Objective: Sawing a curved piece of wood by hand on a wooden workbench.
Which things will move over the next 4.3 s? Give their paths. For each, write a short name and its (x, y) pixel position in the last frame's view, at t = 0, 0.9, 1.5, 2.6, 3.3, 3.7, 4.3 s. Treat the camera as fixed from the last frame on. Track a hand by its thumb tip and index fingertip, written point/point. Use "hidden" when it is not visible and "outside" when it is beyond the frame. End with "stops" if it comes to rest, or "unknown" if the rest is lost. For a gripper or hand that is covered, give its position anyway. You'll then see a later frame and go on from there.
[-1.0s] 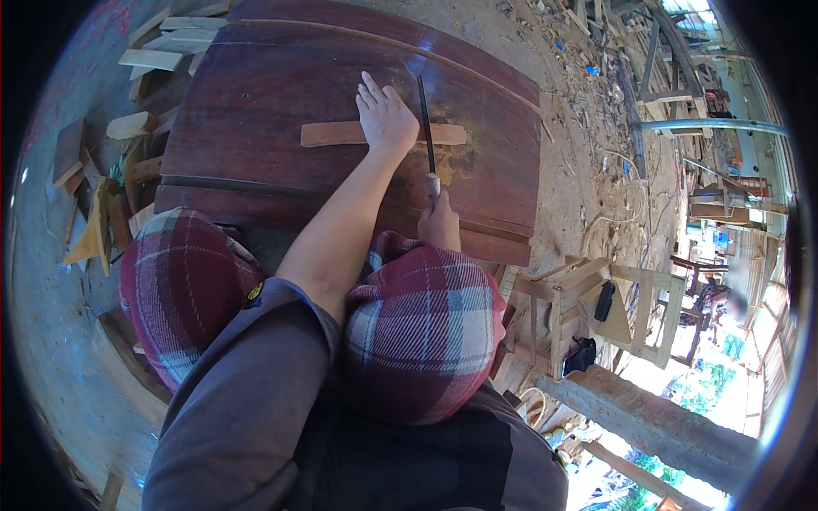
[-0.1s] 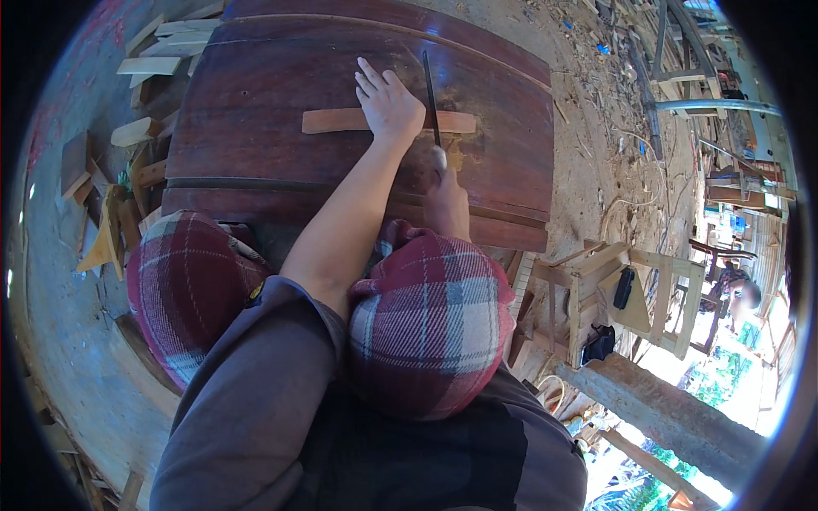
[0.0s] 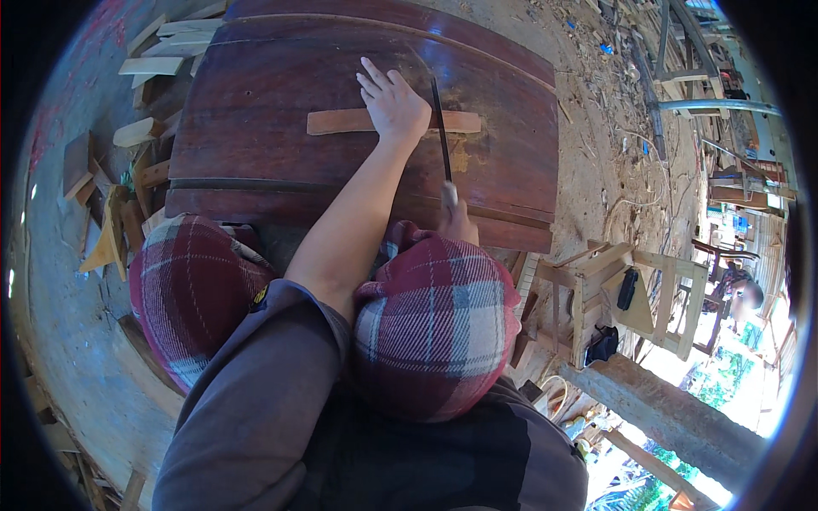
hand saw with pale handle: (444, 148) (445, 155) (452, 160) (436, 106) (438, 126) stops
right hand: (444, 208)/(453, 211) (450, 220)/(457, 222) (458, 227)/(464, 228) (443, 168)/(448, 172) (436, 185)/(445, 188) stops

